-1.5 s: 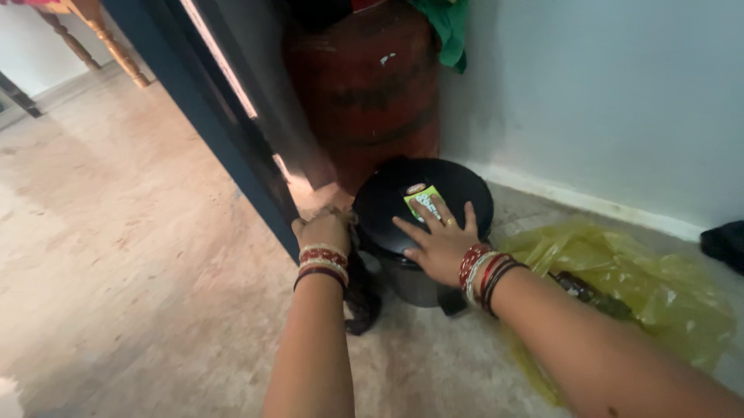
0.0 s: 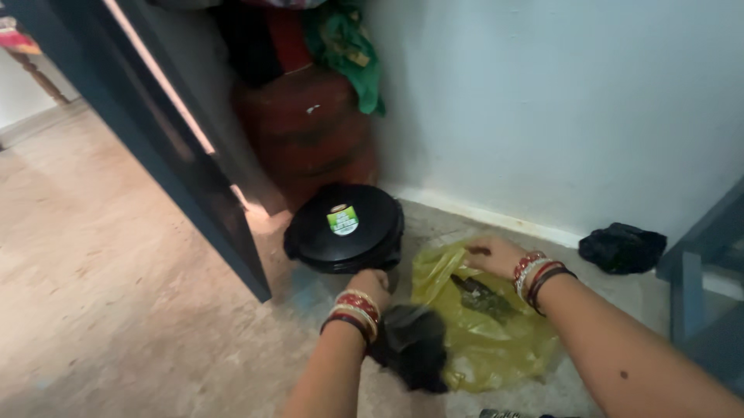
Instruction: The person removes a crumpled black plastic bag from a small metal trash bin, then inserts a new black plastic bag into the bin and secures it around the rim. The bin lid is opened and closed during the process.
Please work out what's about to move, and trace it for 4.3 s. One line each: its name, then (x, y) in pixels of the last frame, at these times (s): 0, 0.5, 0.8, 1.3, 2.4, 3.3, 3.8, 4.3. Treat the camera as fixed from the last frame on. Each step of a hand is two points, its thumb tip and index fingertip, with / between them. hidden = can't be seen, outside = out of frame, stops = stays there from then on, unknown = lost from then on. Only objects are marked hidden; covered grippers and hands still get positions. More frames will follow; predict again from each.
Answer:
limp black plastic bag: (413, 345) (417, 373) (417, 374) (438, 269) (477, 310) (508, 298) (495, 286) (483, 299)
yellow plastic bag with scraps: (486, 316) (489, 304) (487, 297) (530, 217) (524, 262) (510, 219) (502, 239) (490, 252)
balled-up black plastic bag: (622, 248) (622, 248) (622, 248) (622, 248) (622, 248) (592, 247) (580, 144) (522, 170)
left hand: (386, 289)/(386, 288) (419, 335)/(409, 335) (429, 313)/(420, 319) (415, 183)/(415, 191) (490, 225)/(483, 236) (501, 222)/(498, 236) (458, 185)/(457, 192) (471, 188)/(467, 209)
right hand: (465, 263)/(464, 245) (530, 269)/(529, 252) (531, 235)/(544, 237) (600, 142)/(597, 146) (506, 227)/(506, 222) (605, 231)/(610, 229) (609, 168)/(600, 156) (565, 176)/(543, 136)

